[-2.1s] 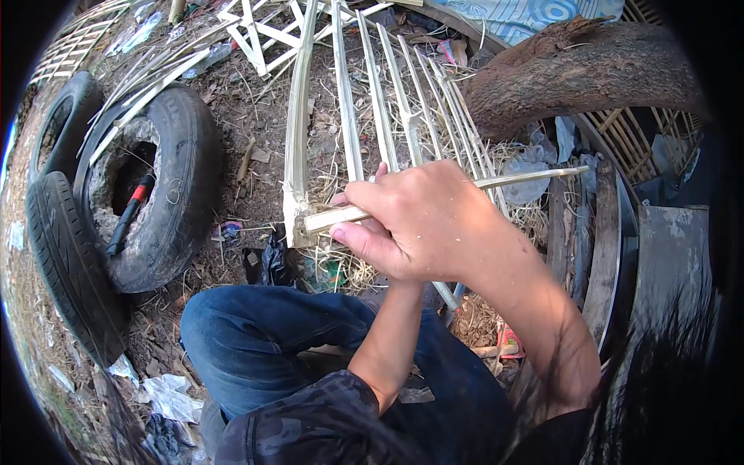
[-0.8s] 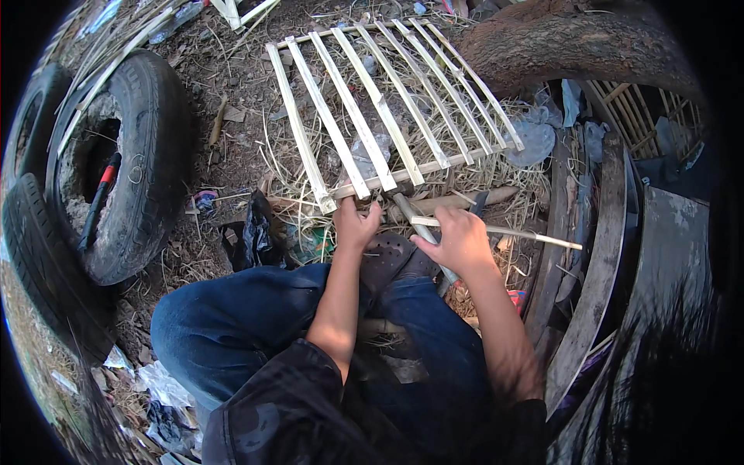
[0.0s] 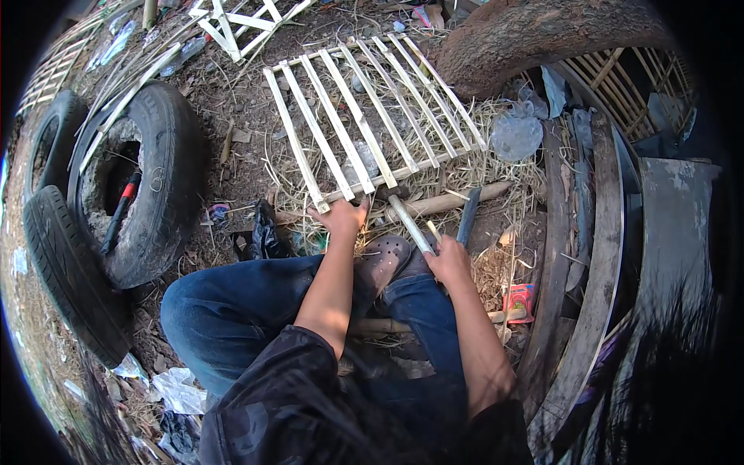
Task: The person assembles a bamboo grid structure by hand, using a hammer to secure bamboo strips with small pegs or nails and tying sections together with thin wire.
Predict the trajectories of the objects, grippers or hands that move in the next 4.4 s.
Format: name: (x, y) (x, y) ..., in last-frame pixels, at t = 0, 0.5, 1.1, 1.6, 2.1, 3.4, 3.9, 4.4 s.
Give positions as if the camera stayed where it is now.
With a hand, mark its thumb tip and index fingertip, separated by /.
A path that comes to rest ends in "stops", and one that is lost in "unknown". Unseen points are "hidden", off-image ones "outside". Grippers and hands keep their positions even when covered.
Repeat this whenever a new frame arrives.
bamboo slat grid panel: (370, 116) (375, 111) (371, 98) (366, 103) (364, 102) (362, 99) (356, 97) (352, 91)
long bamboo strip: (448, 250) (424, 251) (395, 215) (406, 226) (412, 226) (410, 222) (407, 218) (405, 215)
gray stone block: hidden hidden (326, 195) (326, 195) (326, 195) (304, 161) stops
left hand: (367, 201)/(341, 205) (363, 199)/(337, 188) (320, 214)/(291, 189) (281, 208)/(263, 175) (275, 215)/(265, 195) (278, 183)/(282, 149) (238, 201)/(237, 190) (286, 127)/(275, 135)
right hand: (429, 251)/(439, 245) (369, 190)/(381, 195) (353, 168)/(362, 166) (353, 178)/(359, 178) (352, 177)/(360, 176) (353, 171)/(362, 171) (353, 171)/(362, 174) (353, 167)/(360, 166)

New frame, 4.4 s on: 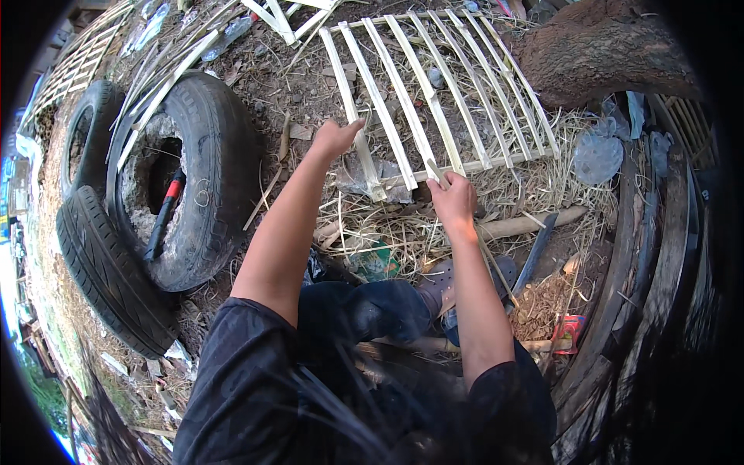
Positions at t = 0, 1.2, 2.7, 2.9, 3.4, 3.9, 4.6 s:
bamboo slat grid panel: (436, 95) (404, 105) (397, 82) (412, 82) (412, 82) (402, 84) (407, 86)
long bamboo strip: (482, 244) (519, 212) (479, 242) (484, 245) (483, 242) (481, 242) (537, 216)
left hand: (356, 126)/(343, 133) (341, 147)/(349, 145) (387, 181)/(386, 153) (384, 192)/(389, 161) (388, 205)/(385, 158) (401, 210)/(404, 176) (412, 192)/(413, 156)
right hand: (432, 183)/(440, 182) (463, 189)/(477, 193) (420, 212)/(427, 205) (425, 211)/(431, 207) (420, 207)/(426, 205) (422, 209)/(428, 207) (523, 205)/(519, 192)

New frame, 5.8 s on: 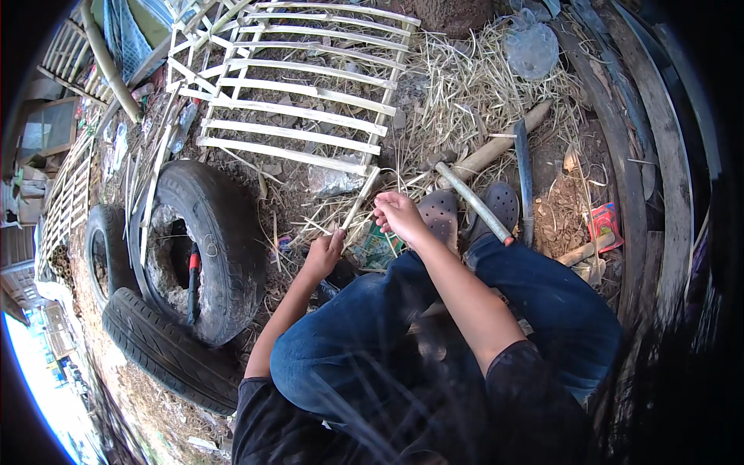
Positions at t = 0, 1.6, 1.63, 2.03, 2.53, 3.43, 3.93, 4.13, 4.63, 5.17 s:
long bamboo strip: (345, 227) (356, 234) (356, 234) (356, 234) (358, 235) (357, 235) (356, 236) (358, 236) (364, 239) (370, 237)
hammer: (468, 198) (468, 198) (468, 198) (468, 198) (468, 198) (468, 198) (468, 198) (468, 198) (468, 198) (458, 183)
left hand: (342, 231)/(339, 253) (352, 243)/(356, 261) (352, 243)/(356, 261) (353, 242)/(355, 260) (353, 244)/(357, 262) (353, 243)/(356, 262) (353, 242)/(355, 261) (356, 242)/(358, 261) (362, 244)/(365, 266) (366, 244)/(370, 264)
right hand: (377, 199)/(377, 199) (378, 182)/(377, 175) (378, 182)/(377, 175) (378, 182)/(377, 175) (378, 183)/(378, 176) (375, 186)/(378, 176) (373, 185)/(376, 175) (373, 183)/(377, 175) (376, 184)/(379, 176) (455, 193)/(466, 169)

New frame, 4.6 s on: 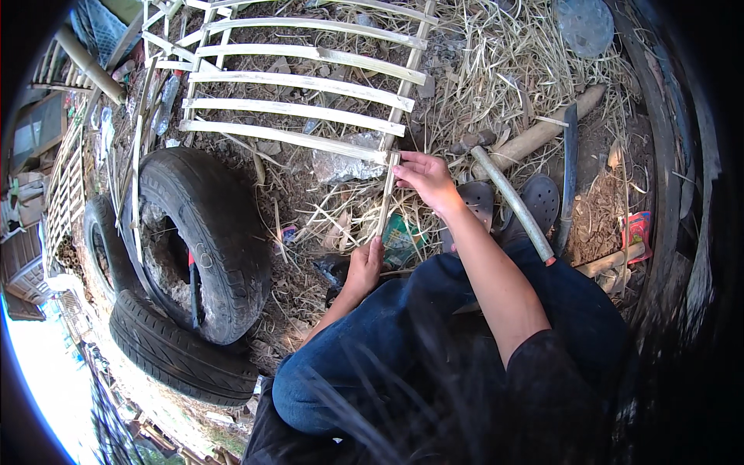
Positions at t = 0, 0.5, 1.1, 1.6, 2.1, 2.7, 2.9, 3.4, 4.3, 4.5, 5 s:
hammer: (508, 194) (498, 176) (536, 182) (481, 194) (475, 194) (478, 205) (468, 199) (483, 196) (469, 192) (485, 198) (488, 202)
right hand: (394, 168)/(396, 155) (495, 193)/(512, 165) (508, 216)/(519, 225) (460, 232)/(468, 243) (457, 231)/(459, 237) (458, 240)/(459, 242) (456, 240)/(457, 243) (463, 237)/(463, 242) (456, 233)/(462, 239) (458, 235)/(464, 242) (453, 239)/(460, 244)

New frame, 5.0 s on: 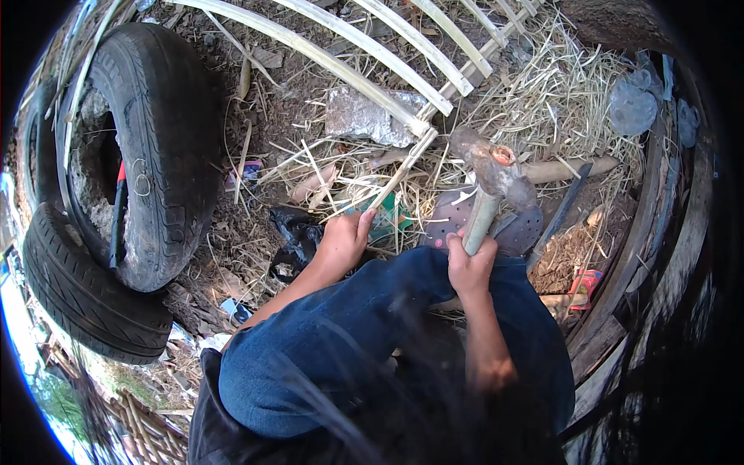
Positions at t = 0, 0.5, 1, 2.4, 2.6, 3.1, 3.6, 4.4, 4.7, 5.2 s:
bamboo slat grid panel: (389, 29) (389, 29) (389, 29) (389, 29) (389, 29) (389, 29) (389, 29) outside outside (561, 2)
long bamboo strip: (372, 208) (369, 207) (370, 208) (365, 206) (365, 203) (351, 210) (292, 204) (281, 220) (259, 307) (407, 357)
hammer: (484, 212) (479, 204) (488, 222) (477, 199) (502, 192) (539, 197) (513, 196) (506, 190) (510, 190) (521, 218)
left hand: (370, 212)/(360, 231) (368, 209)/(358, 230) (368, 211)/(357, 232) (367, 206)/(355, 231) (362, 207)/(353, 230) (358, 232)/(352, 215) (318, 209)/(299, 200) (315, 221)/(291, 225) (327, 258)/(317, 282) (445, 289)/(448, 314)
right hand: (448, 238)/(450, 244) (461, 236)/(460, 241) (471, 233)/(473, 236) (476, 227)/(475, 224) (493, 229)/(494, 231) (531, 229)/(533, 229) (515, 228)/(520, 223) (509, 225)/(518, 219) (508, 220)/(527, 209) (484, 294)/(491, 242)

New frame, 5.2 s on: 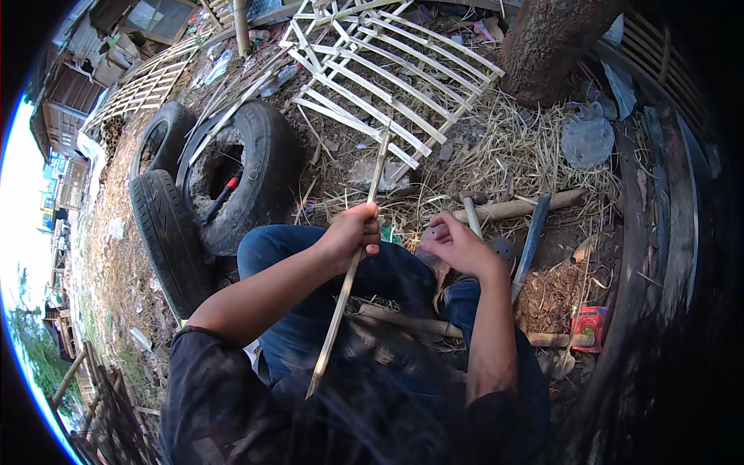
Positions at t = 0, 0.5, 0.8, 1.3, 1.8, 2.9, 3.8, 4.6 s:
bamboo slat grid panel: (398, 81) (392, 92) (392, 94) (371, 89) (354, 83) (331, 90) (331, 92) (329, 86)
long bamboo strip: (356, 258) (432, 260) (484, 256) (513, 222) (535, 183) (432, 118) (429, 124) (418, 123)
left hand: (375, 204)/(376, 216) (418, 181)/(426, 194) (453, 181)/(470, 186) (443, 178)/(451, 179) (337, 110)/(362, 120) (355, 147)/(364, 163) (359, 145)/(369, 162) (344, 150)/(348, 151)
right hand: (422, 246)/(436, 227) (427, 271)/(408, 250) (521, 280)/(485, 242) (558, 251)/(542, 231) (620, 221)/(614, 202) (410, 79)/(436, 64) (413, 100)/(437, 79) (406, 114)/(426, 85)

